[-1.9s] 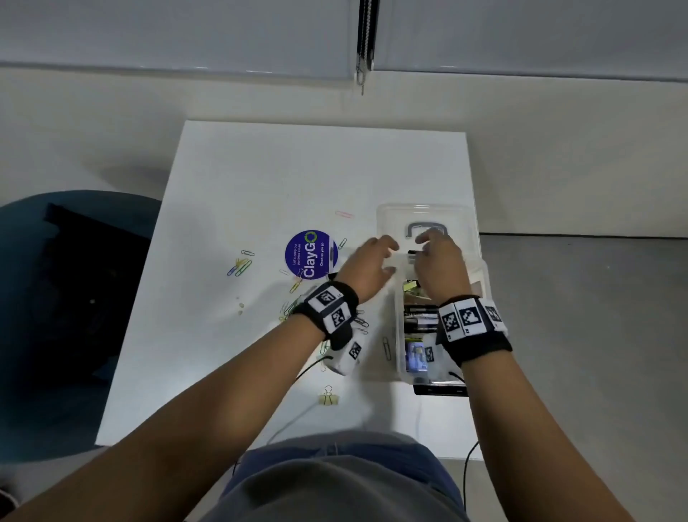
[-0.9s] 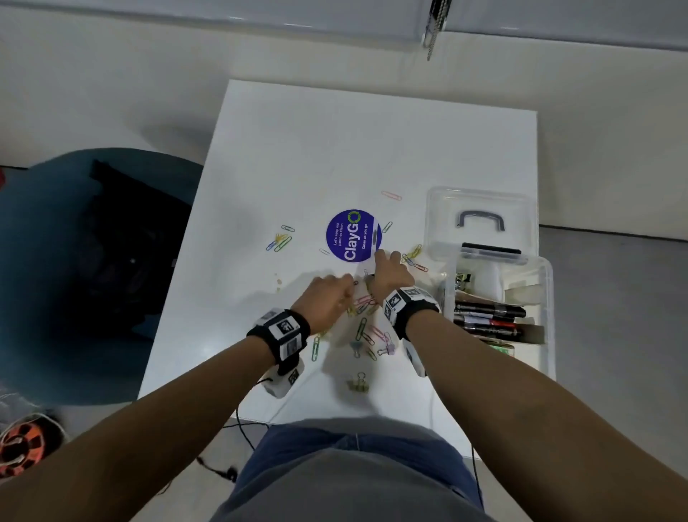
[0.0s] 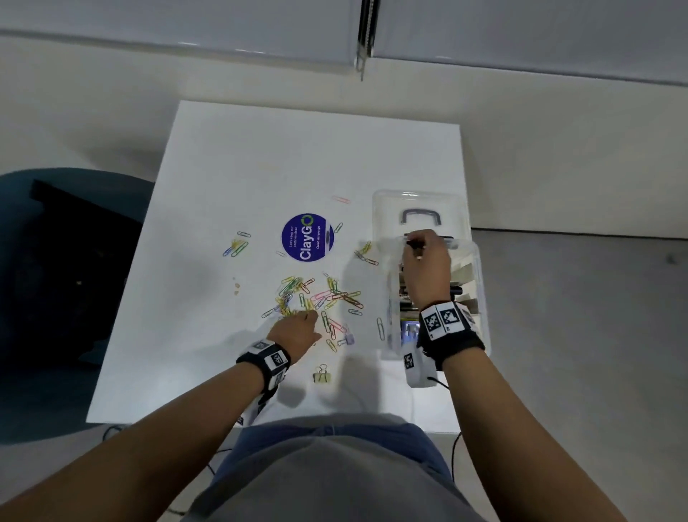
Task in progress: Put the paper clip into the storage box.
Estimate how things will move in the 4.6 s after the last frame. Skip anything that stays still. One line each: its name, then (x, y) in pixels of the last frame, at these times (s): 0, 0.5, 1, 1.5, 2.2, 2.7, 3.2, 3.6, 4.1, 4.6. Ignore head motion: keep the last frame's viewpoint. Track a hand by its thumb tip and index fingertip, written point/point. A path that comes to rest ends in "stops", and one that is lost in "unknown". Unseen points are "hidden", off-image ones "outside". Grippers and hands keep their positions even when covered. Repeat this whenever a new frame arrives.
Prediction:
yellow binder clip: (321, 376) (321, 376) (321, 376) (321, 375) (421, 265) hidden hidden hidden hidden hidden
bunch of colored paper clips: (317, 302) (317, 302) (317, 302) (317, 302) (317, 302) (317, 302) (317, 302) (317, 302) (284, 274) (287, 287)
left hand: (318, 331)/(312, 316) (380, 259)/(369, 263) (383, 265)/(386, 254) (326, 375)/(319, 366) (415, 262)/(417, 261) (248, 253)/(245, 234) (268, 284)/(270, 260) (256, 251)/(250, 229) (282, 325)/(291, 283) (280, 299)/(290, 286)
right hand: (411, 248)/(409, 237) (363, 325)/(355, 323) (357, 354)/(348, 332) (349, 347)/(350, 332) (440, 265)/(445, 253) (347, 269)/(353, 254) (326, 274)/(330, 273) (328, 225)/(341, 201) (324, 296)/(326, 271) (334, 313)/(329, 292)

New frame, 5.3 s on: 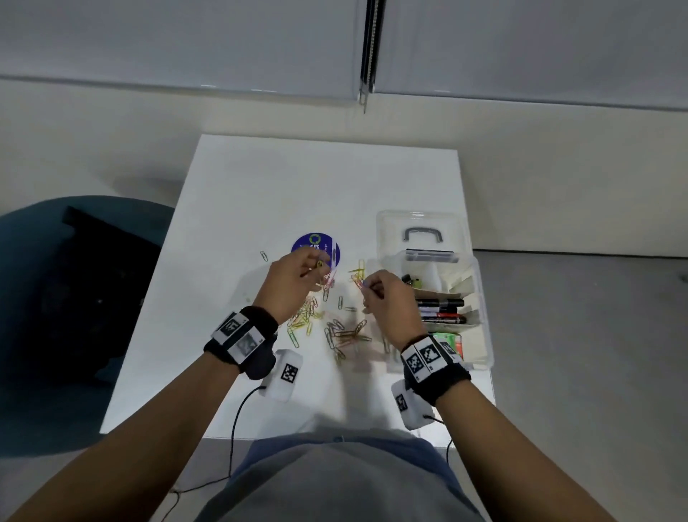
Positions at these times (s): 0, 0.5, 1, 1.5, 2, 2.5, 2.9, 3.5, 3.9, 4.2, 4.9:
bunch of colored paper clips: (326, 278) (461, 266) hidden hidden hidden hidden hidden hidden hidden hidden hidden
bunch of colored paper clips: (328, 326) (328, 326) (324, 323) (321, 322) (321, 325) (364, 282) (471, 266) (447, 284) (447, 284) hidden hidden
bunch of colored paper clips: hidden hidden hidden hidden hidden (361, 316) (361, 316) (361, 316) (361, 316) (307, 290) (322, 313)
left hand: (326, 268)/(328, 262) (457, 256)/(461, 248) (382, 257)/(394, 252) (299, 344)/(302, 300) (302, 320)/(303, 316) (360, 279)/(358, 280) (465, 265)/(463, 264) (351, 257)/(359, 253) (268, 259)/(267, 245) (280, 275)/(279, 255) (317, 330)/(322, 311)
right hand: (367, 289)/(365, 289) (468, 272)/(464, 272) (417, 271)/(412, 266) (352, 344)/(362, 318) (349, 331)/(343, 314) (389, 283)/(383, 276) (481, 264)/(473, 255) (392, 277)/(385, 267) (360, 351)/(364, 334) (345, 322)/(345, 303) (344, 337)/(339, 319)

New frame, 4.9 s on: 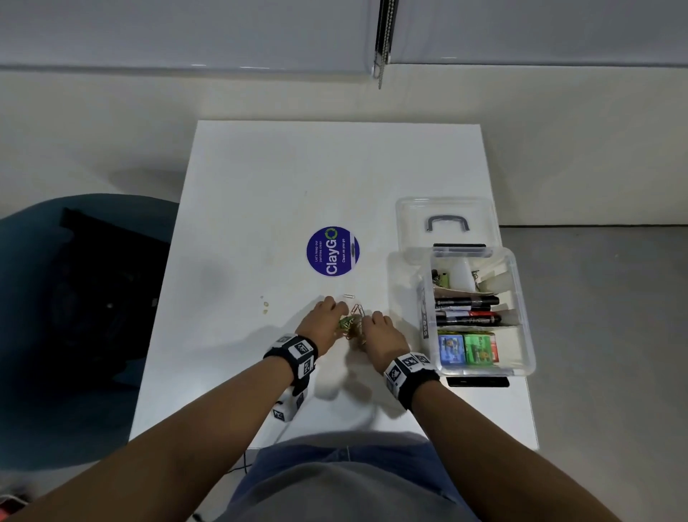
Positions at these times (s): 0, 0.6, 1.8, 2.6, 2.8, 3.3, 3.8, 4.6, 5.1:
bunch of colored paper clips: (350, 324) (352, 324) (352, 324) (346, 325) (348, 327) (373, 300) (503, 262) hidden hidden
small bunch of colored paper clips: hidden hidden hidden hidden hidden (361, 340) (361, 340) (365, 335) (341, 331)
left hand: (340, 333)/(344, 313) (350, 305)/(350, 301) (340, 306)/(335, 298) (333, 334)/(334, 311) (322, 328)/(329, 320) (347, 304)/(347, 303) (486, 269)/(494, 267) (338, 323)/(361, 299) (314, 339)/(314, 328)
right hand: (370, 340)/(363, 321) (390, 318)/(384, 319) (381, 331)/(378, 316) (347, 339)/(355, 319) (358, 333)/(361, 322) (393, 307)/(395, 310) (507, 274)/(507, 267) (377, 347)/(372, 333) (380, 344)/(369, 312)

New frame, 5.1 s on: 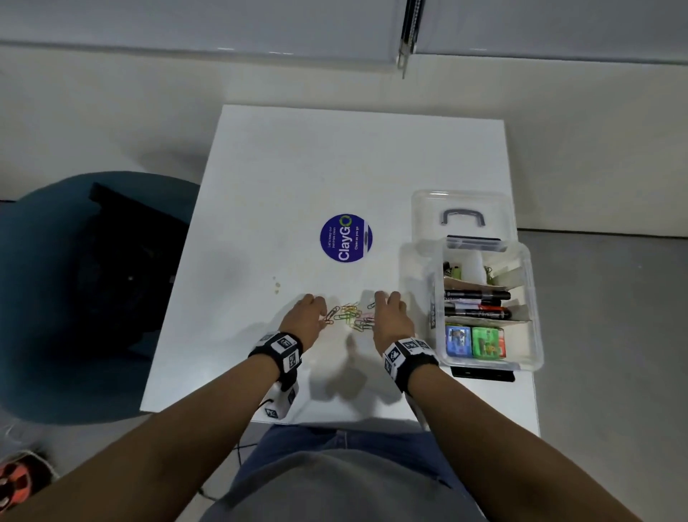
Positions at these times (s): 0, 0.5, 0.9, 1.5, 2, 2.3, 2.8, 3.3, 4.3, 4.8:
clear plastic storage box: (485, 307) (485, 307) (485, 307) (485, 307) (478, 306) (471, 311) (464, 309) stops
small bunch of colored paper clips: (348, 315) (352, 312) (355, 315) (361, 318) (361, 318) (361, 318) (361, 318) (361, 318) (351, 320) (432, 260)
left hand: (322, 322)/(322, 311) (338, 320)/(343, 305) (335, 316)/(336, 310) (346, 317)/(343, 305) (440, 277)/(442, 271) (486, 272)/(492, 267) (343, 289)/(343, 285) (334, 315)/(334, 314) (331, 312)/(335, 312) (420, 260)/(415, 258)
right hand: (386, 331)/(377, 299) (367, 324)/(362, 309) (374, 320)/(372, 314) (504, 261)/(502, 257) (535, 299)/(530, 285) (515, 302)/(513, 287) (448, 286)/(446, 265) (378, 336)/(387, 319) (372, 320)/(368, 309) (450, 265)/(453, 267)

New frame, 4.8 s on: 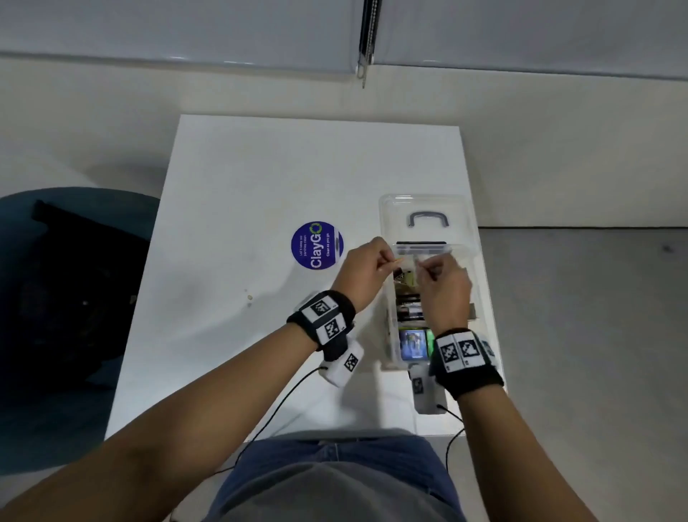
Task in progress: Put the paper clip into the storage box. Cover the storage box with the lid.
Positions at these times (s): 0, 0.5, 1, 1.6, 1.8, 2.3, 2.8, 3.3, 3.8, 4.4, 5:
clear plastic storage box: (430, 307) (430, 307) (430, 307) (430, 307) (430, 307) (430, 307) (430, 307) (397, 295) (353, 281) (359, 277) (355, 289)
clear lid with dark handle: (427, 221) (427, 221) (427, 221) (427, 221) (427, 221) (427, 221) (427, 221) (427, 221) (434, 241) (420, 191) (359, 244)
left hand: (393, 262)/(388, 261) (400, 259)/(405, 255) (315, 341)/(325, 335) (304, 331)/(306, 332) (300, 322)/(302, 323) (361, 260)/(355, 262) (436, 261)/(446, 250) (363, 245)/(370, 239) (302, 251)/(285, 255) (310, 260)/(285, 249) (300, 222)/(299, 225)
right hand: (421, 265)/(424, 268) (447, 271)/(444, 258) (351, 343)/(350, 327) (341, 320)/(334, 302) (343, 316)/(338, 303) (380, 284)/(376, 284) (486, 255)/(479, 253) (458, 255)/(457, 253) (450, 278)/(439, 265) (463, 220)/(453, 204) (408, 212)/(424, 195)

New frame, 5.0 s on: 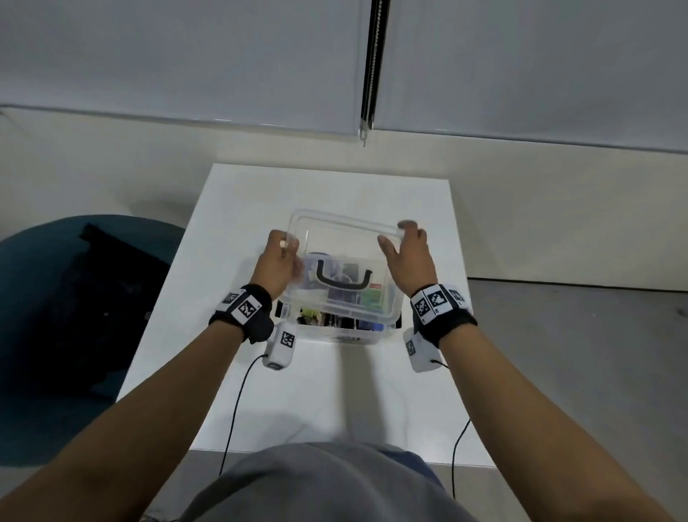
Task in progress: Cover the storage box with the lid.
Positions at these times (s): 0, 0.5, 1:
clear lid with dark handle: (344, 266) (340, 290) (340, 290)
left hand: (293, 241)/(293, 245) (285, 289)/(280, 280) (294, 283)/(278, 286)
right hand: (383, 237)/(399, 226) (389, 287)/(393, 262) (389, 292)/(407, 289)

